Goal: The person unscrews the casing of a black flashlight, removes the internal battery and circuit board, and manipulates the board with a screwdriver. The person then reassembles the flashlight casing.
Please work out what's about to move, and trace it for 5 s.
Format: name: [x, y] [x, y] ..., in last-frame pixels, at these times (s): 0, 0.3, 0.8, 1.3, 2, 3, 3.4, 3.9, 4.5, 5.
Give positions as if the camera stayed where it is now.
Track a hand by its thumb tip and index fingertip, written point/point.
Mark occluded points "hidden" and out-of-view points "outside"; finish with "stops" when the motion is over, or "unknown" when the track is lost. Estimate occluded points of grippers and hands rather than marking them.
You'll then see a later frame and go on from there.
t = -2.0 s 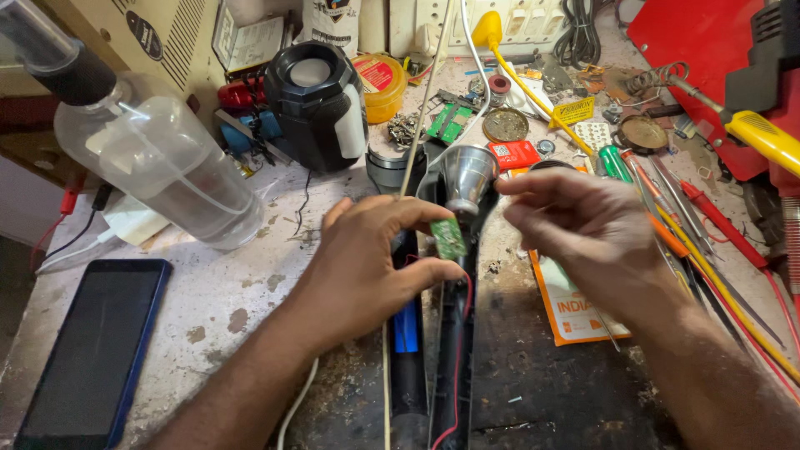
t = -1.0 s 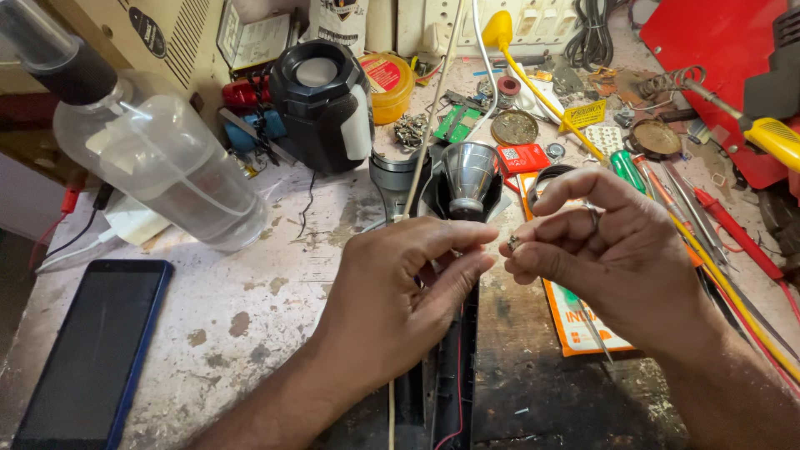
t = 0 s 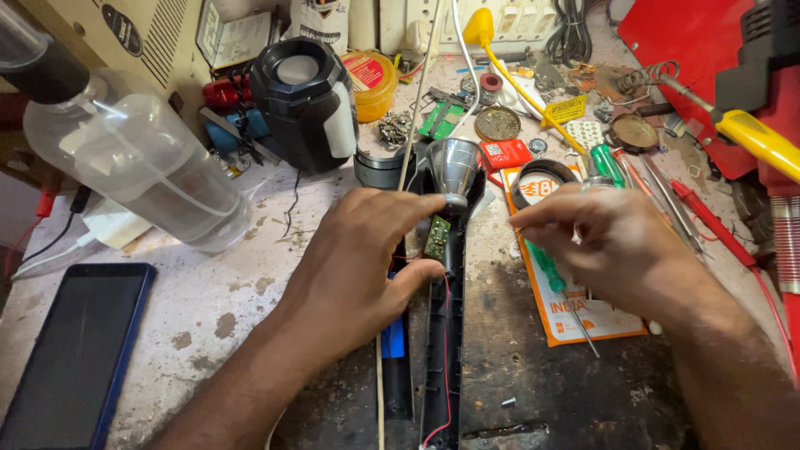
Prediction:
small green circuit board with wires: [438, 239] [433, 242] [434, 234] [440, 252] [439, 252] [417, 268] [413, 270] [404, 264] [402, 272] [396, 290]
black plastic flashlight ring: [546, 188] [546, 188] [546, 188] [546, 188] [546, 188] [524, 182] [556, 142] [536, 176] stops
silver and green glue tube: [601, 189] [601, 189] [601, 189] [651, 244] [668, 277] [630, 304] stops
tiny metal connector: [515, 228] [601, 159] hidden hidden hidden hidden hidden hidden hidden hidden
left hand: [442, 271]/[441, 197] [437, 273]/[426, 215] [436, 267]/[421, 211] [443, 283]/[445, 207] [448, 287]/[436, 228] [430, 306]/[419, 246] [427, 311]/[409, 250] [418, 301]/[403, 242] [413, 312]/[401, 247] [403, 334]/[385, 268]
right hand: [533, 234]/[516, 218] [599, 178]/[592, 150] [612, 257]/[635, 212] [644, 274]/[665, 209] [602, 311]/[613, 285] [502, 220]/[526, 129] [549, 158]/[569, 101] [519, 216]/[531, 161] [540, 194]/[537, 193] [444, 150]/[452, 120]

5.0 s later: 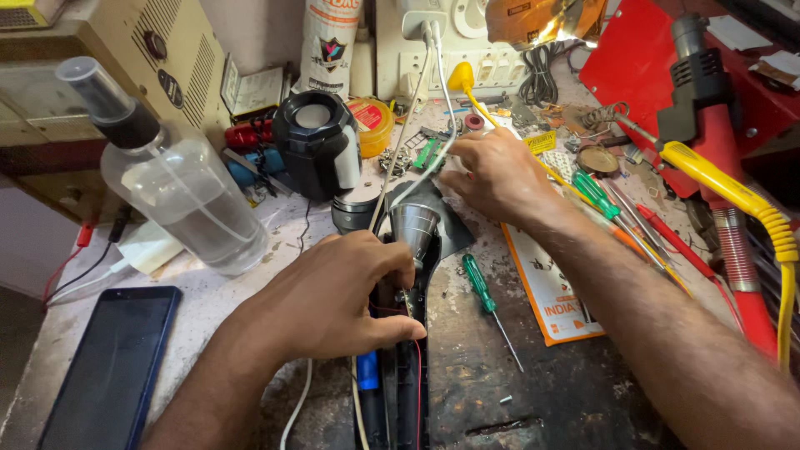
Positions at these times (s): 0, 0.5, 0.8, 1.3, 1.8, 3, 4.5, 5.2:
black plastic flashlight ring: [521, 202] [521, 202] [524, 201] [529, 198] [493, 185] [429, 185] stops
flat red phone battery: [491, 182] [491, 182] [491, 182] [491, 182] [491, 182] [471, 179] [459, 166] [459, 166]
flat green spare circuit piece: [430, 154] [465, 140] [428, 155] [419, 154] stops
left hand: [416, 340]/[399, 284] [409, 338]/[400, 282] [414, 336]/[404, 279] [419, 332]/[408, 275] [416, 334]/[408, 278] [417, 337]/[407, 282] [428, 332]/[415, 276] [421, 331]/[413, 277]
right hand: [443, 186]/[449, 160] [480, 136]/[476, 129] [445, 160]/[443, 151] [522, 230]/[526, 159] [488, 211]/[496, 142] [467, 206]/[476, 180] [601, 193]/[594, 184] [575, 192]/[579, 188]

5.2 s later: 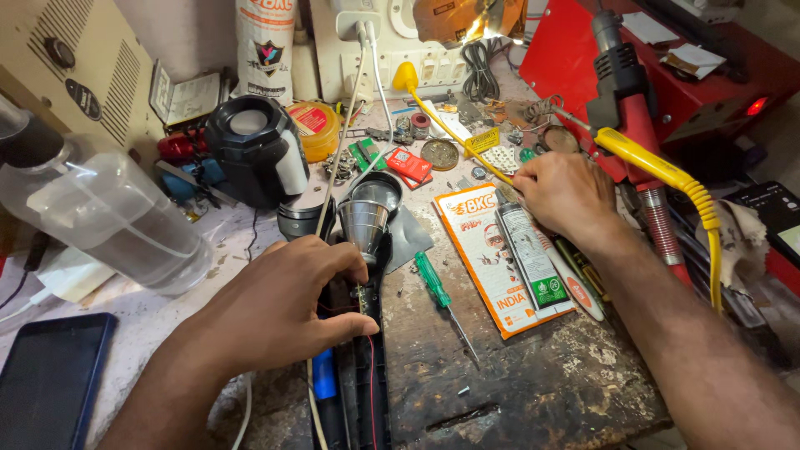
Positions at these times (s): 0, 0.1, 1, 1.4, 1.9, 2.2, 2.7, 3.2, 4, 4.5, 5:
small green circuit board with wires: [362, 300] [361, 300] [362, 300] [367, 277] [371, 260] [371, 252] [367, 260] [372, 263] stops
small metal blade: hidden hidden hidden hidden [486, 191] [453, 209] [414, 240] [382, 253] [381, 268] stops
left hand: [370, 332]/[360, 279] [369, 334]/[359, 279] [370, 334]/[360, 278] [382, 310]/[365, 259] [370, 290]/[368, 245] [369, 279]/[377, 236] [372, 296]/[379, 240] [389, 292]/[368, 247] [394, 296]/[360, 252] [393, 293]/[371, 259] [395, 291]/[373, 257]
right hand: [517, 184]/[520, 179] [520, 187]/[519, 184] [517, 177]/[513, 171] [520, 161]/[516, 154] [503, 198]/[492, 164] [464, 205]/[446, 193] [428, 239]/[415, 223] [398, 271]/[387, 251] [393, 279]/[386, 261] [391, 279]/[385, 264] [395, 274]/[388, 261]

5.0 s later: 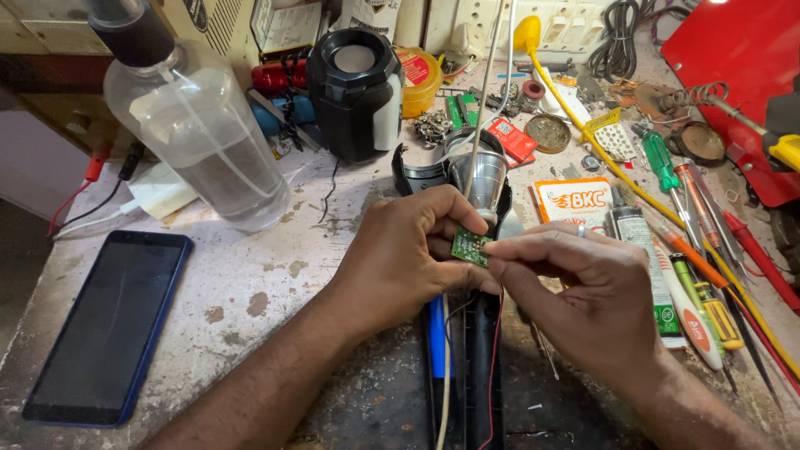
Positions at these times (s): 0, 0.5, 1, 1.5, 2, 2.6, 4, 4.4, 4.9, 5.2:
small metal blade: [485, 251] [482, 256] [479, 256] [476, 263] [474, 261] [481, 254] [479, 271] [478, 271] [480, 269] [480, 263]
left hand: [497, 282]/[476, 235] [493, 286]/[471, 239] [490, 288]/[467, 242] [484, 284]/[467, 242] [484, 289]/[465, 242] [493, 286]/[477, 237] [483, 283]/[475, 241] stops
right hand: [500, 262]/[494, 245] [497, 267]/[490, 251] [497, 269]/[490, 253] [496, 273]/[486, 260] [495, 271]/[485, 258] [497, 267]/[486, 253] [500, 277]/[488, 265] stops

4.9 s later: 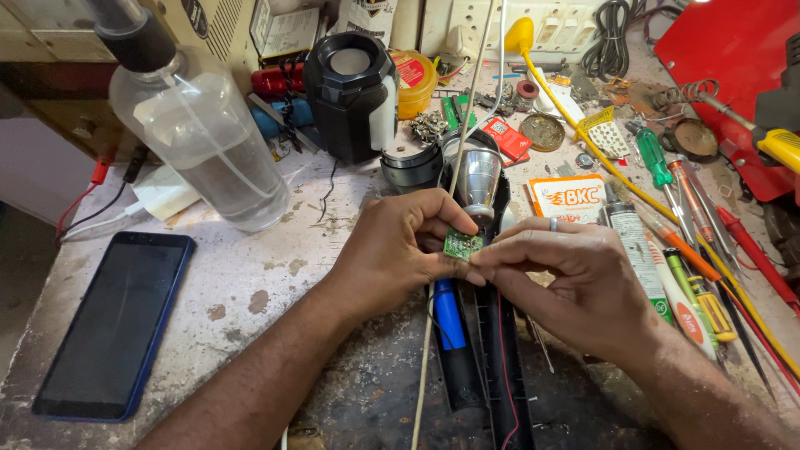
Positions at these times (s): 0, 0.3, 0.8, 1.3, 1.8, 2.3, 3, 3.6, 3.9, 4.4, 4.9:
small metal blade: [472, 262] [473, 257] [469, 265] [470, 261] [482, 248] [473, 265] [473, 252] stops

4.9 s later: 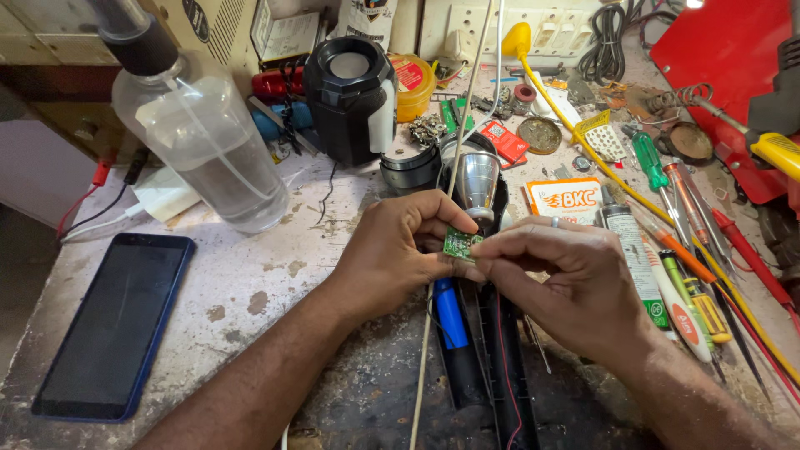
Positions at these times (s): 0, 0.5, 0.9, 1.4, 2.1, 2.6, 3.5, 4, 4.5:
right hand: [489, 262]/[474, 249] [492, 259]/[481, 246] [490, 262]/[480, 251] [489, 261]/[478, 250] [494, 264]/[482, 254] [492, 265]/[480, 258] [501, 258]/[494, 249] [500, 259]/[493, 250] [500, 265]/[489, 255]

